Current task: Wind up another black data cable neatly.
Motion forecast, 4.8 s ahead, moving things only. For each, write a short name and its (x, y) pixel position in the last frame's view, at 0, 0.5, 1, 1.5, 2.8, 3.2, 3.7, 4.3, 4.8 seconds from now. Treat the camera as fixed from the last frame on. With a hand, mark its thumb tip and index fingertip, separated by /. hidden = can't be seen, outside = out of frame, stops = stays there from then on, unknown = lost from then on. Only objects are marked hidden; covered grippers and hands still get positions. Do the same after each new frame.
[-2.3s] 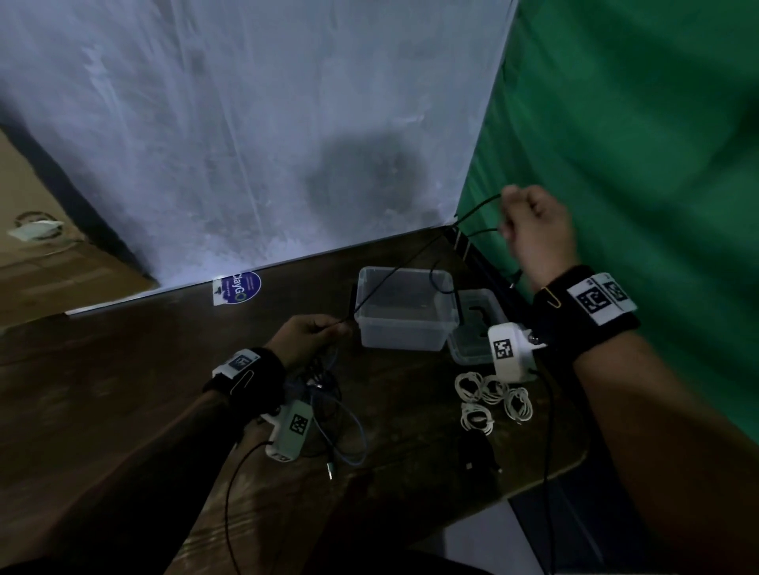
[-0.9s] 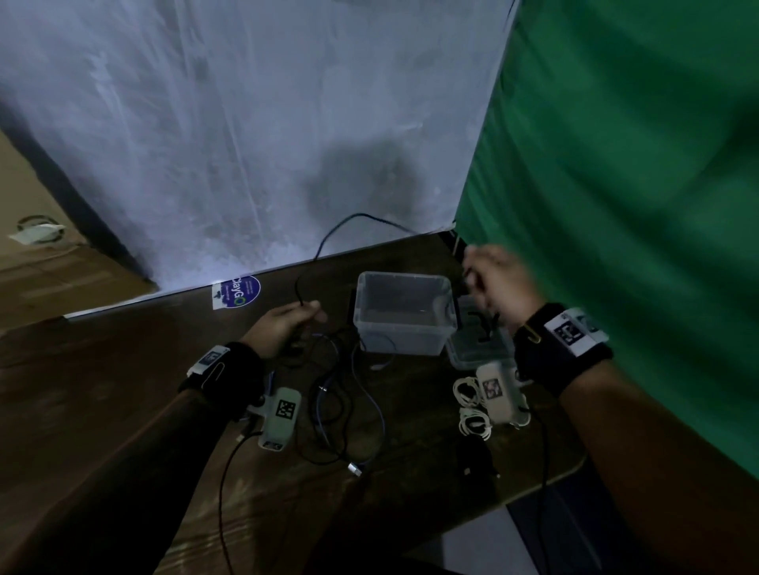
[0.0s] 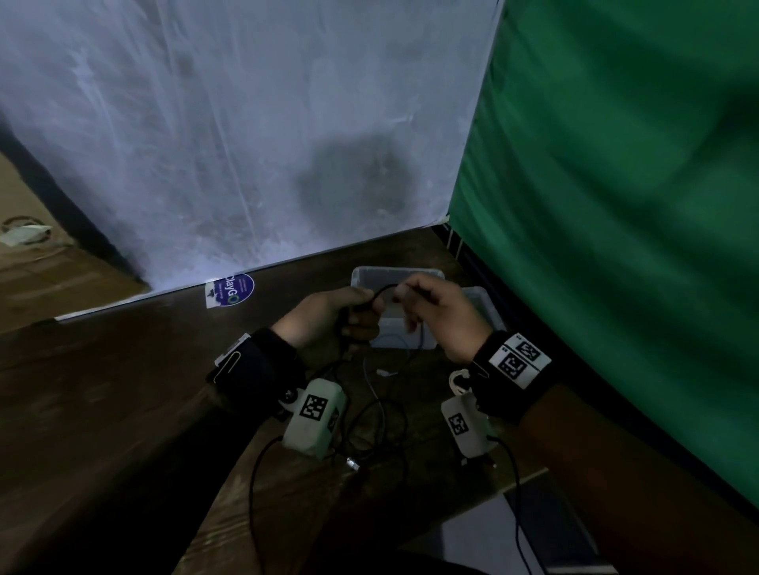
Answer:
black data cable: (385, 290) (364, 310) (390, 301) (379, 285) (382, 307) (405, 313) (373, 302) (395, 301) (381, 309)
left hand: (373, 295)/(381, 309) (350, 268)/(362, 261) (382, 298)/(401, 303) (372, 260)/(383, 254) (380, 292)/(393, 297) (404, 297)/(424, 300) (374, 284)/(383, 290) (392, 280)/(413, 280) (380, 299)/(388, 312)
right hand: (400, 289)/(393, 300) (378, 336)/(366, 336) (407, 286)/(402, 297) (388, 319)/(380, 326) (393, 324)/(387, 333) (424, 286)/(418, 297) (387, 342)/(382, 350) (419, 310)/(408, 315) (390, 329)/(381, 334)

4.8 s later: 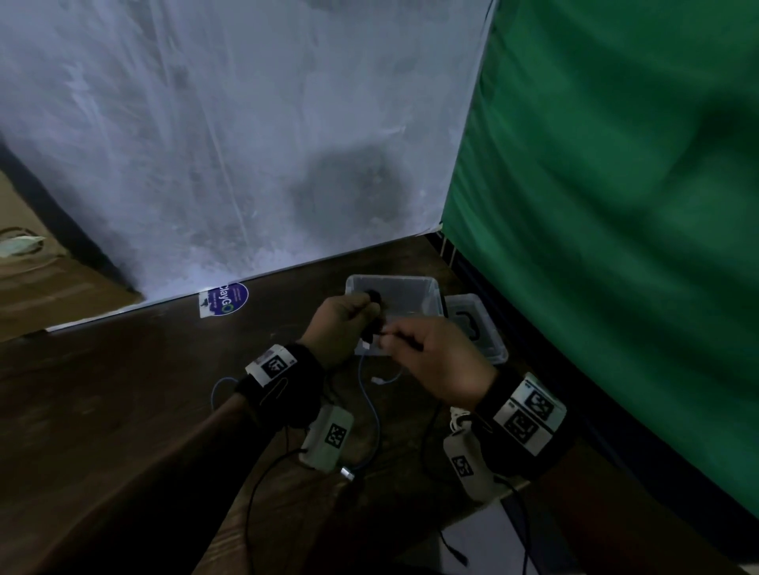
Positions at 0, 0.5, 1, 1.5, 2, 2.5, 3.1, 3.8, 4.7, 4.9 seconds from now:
black data cable: (374, 318) (388, 316) (379, 308) (407, 313) (361, 295) (404, 329) (385, 319) (395, 322) (391, 328) (399, 333)
left hand: (373, 307)/(381, 320) (383, 294)/(404, 297) (376, 291)/(382, 308) (408, 292)/(427, 304) (353, 268)/(373, 274) (410, 300)/(420, 327) (382, 276)/(371, 307) (382, 296)/(400, 303) (377, 305)/(386, 307) (382, 310)/(391, 309)
right hand: (382, 337)/(374, 342) (415, 310)/(402, 313) (381, 340)/(375, 347) (436, 288)/(425, 293) (383, 345)/(376, 354) (428, 300)/(424, 316) (410, 310)/(390, 300) (413, 313)/(414, 327) (428, 335)/(417, 341) (434, 319)/(425, 312)

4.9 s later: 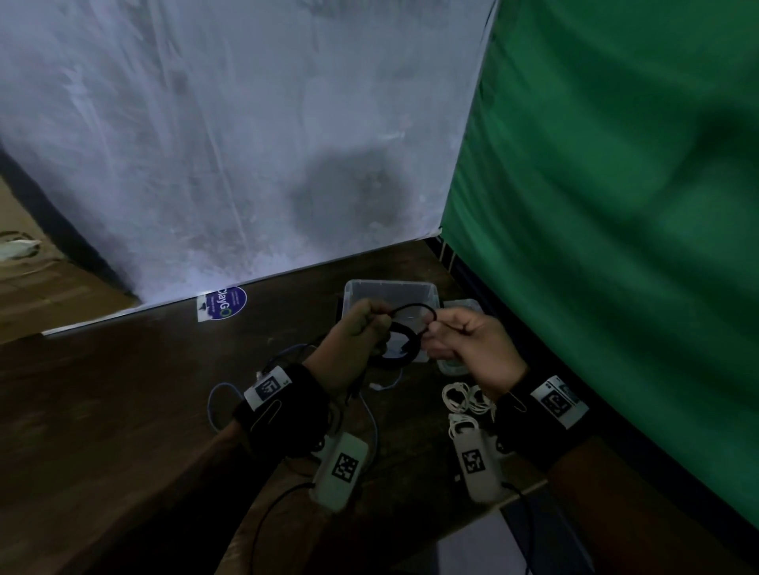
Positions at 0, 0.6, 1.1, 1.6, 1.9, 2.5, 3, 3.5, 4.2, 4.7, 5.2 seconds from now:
black data cable: (397, 341) (410, 336) (414, 339) (410, 350) (415, 350) (408, 323) (412, 331) (402, 340) (402, 338) (401, 342) (419, 358)
left hand: (381, 317)/(390, 316) (401, 318)/(405, 314) (429, 346)/(417, 319) (403, 319)/(417, 338) (406, 330)/(414, 343) (402, 302)/(412, 313) (402, 313)/(414, 313) (401, 318)/(410, 325) (404, 325)/(409, 302) (394, 325)/(402, 331) (415, 343)/(428, 345)
right hand: (433, 327)/(424, 320) (405, 323)/(411, 301) (421, 303)/(424, 322) (434, 297)/(430, 299) (447, 281)/(445, 283) (432, 305)/(420, 308) (404, 324)/(419, 311) (408, 323)/(397, 330) (418, 337)/(406, 339) (437, 329)/(418, 322) (443, 337)/(435, 334)

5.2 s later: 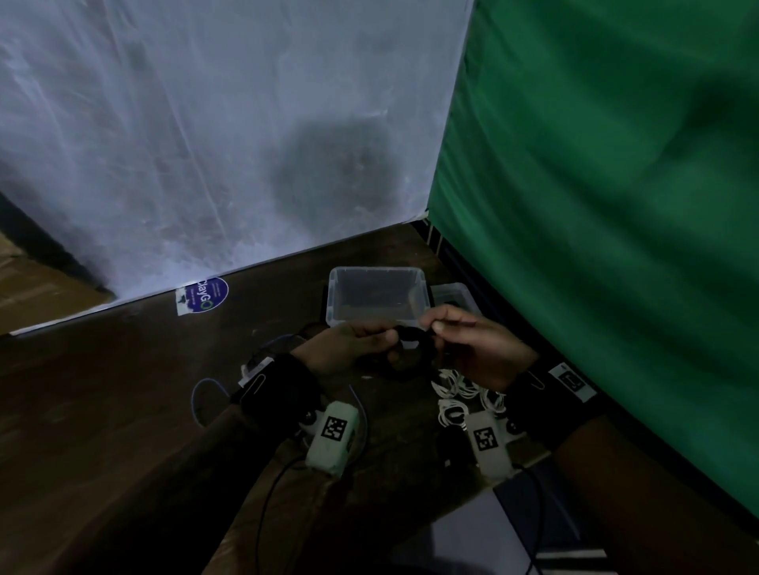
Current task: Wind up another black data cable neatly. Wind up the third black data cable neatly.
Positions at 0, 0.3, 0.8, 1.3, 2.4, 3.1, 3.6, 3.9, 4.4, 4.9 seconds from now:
black data cable: (403, 351) (408, 349) (482, 418) (478, 427) (484, 431) stops
black data cable: (282, 346) (282, 346) (282, 346) (297, 346) (388, 330) (373, 269) (391, 262) (343, 325) (330, 283) (334, 302)
left hand: (400, 335)/(413, 336) (401, 334)/(407, 329) (353, 391)/(351, 387) (338, 385)/(328, 368) (345, 295)/(347, 315) (335, 267)/(340, 272) (304, 315)/(311, 329) (320, 311)/(323, 321) (308, 329)/(321, 331) (323, 324)/(341, 329)
right hand: (429, 327)/(420, 324) (427, 344)/(423, 337) (492, 413)/(492, 415) (488, 435)/(494, 426) (408, 265)/(406, 274) (435, 254)/(443, 227) (530, 170)/(518, 192) (388, 288)/(392, 257) (373, 240)/(375, 250) (388, 289)/(386, 298)

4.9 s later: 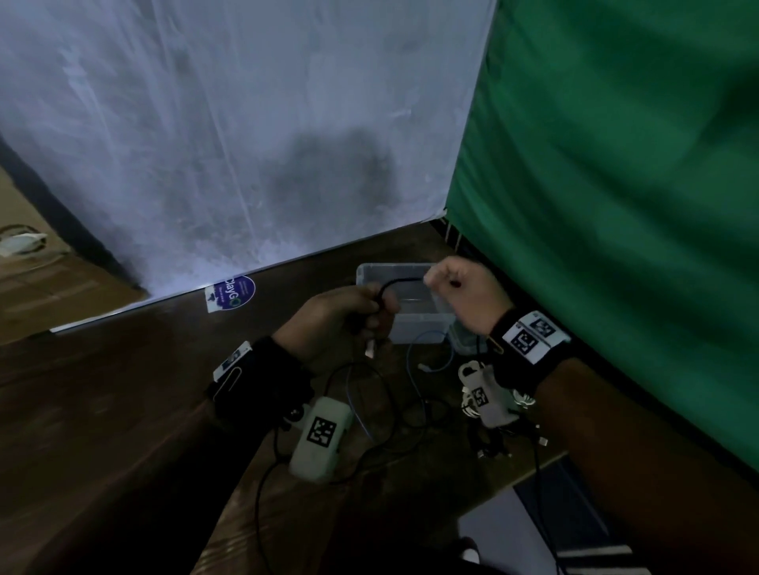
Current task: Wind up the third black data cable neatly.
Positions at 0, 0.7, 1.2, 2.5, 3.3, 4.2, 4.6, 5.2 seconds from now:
black data cable: (395, 283) (389, 300) (395, 295) (356, 294) (359, 295) (369, 294) (376, 320) (362, 299)
left hand: (379, 307)/(397, 311) (392, 283)/(407, 276) (395, 289)/(414, 281) (350, 278)/(364, 271) (349, 273)/(367, 271) (363, 274)/(380, 275) (374, 303)/(392, 308) (354, 280)/(372, 275)
right hand: (430, 278)/(428, 286) (387, 333)/(390, 343) (419, 304)/(412, 315) (375, 348)/(367, 351) (383, 346)/(373, 345) (394, 343)/(382, 345) (389, 327)/(385, 339) (388, 356)/(378, 353)

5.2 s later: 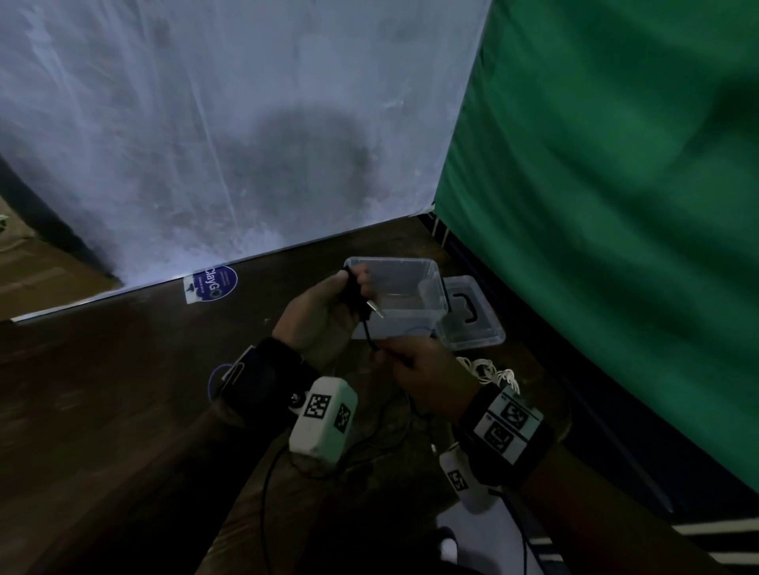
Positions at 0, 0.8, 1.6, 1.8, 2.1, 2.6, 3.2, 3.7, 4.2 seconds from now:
black data cable: (355, 295) (377, 311) (392, 354) (383, 331) (382, 320) (377, 311) (389, 328) (391, 313) (408, 330)
left hand: (347, 275)/(365, 271) (371, 290)/(395, 297) (404, 327)/(405, 353) (388, 299)/(375, 329) (377, 285)/(377, 319) (361, 277)/(371, 303) (375, 294)/(375, 324) (372, 285)/(393, 311) (413, 317)/(416, 322)
right hand: (380, 354)/(369, 351) (404, 312)/(395, 324) (410, 316)/(408, 328) (415, 313)/(403, 327) (398, 332)/(381, 333) (407, 328)/(383, 323) (428, 302)/(420, 294) (384, 329)/(400, 283) (415, 294)/(415, 308)

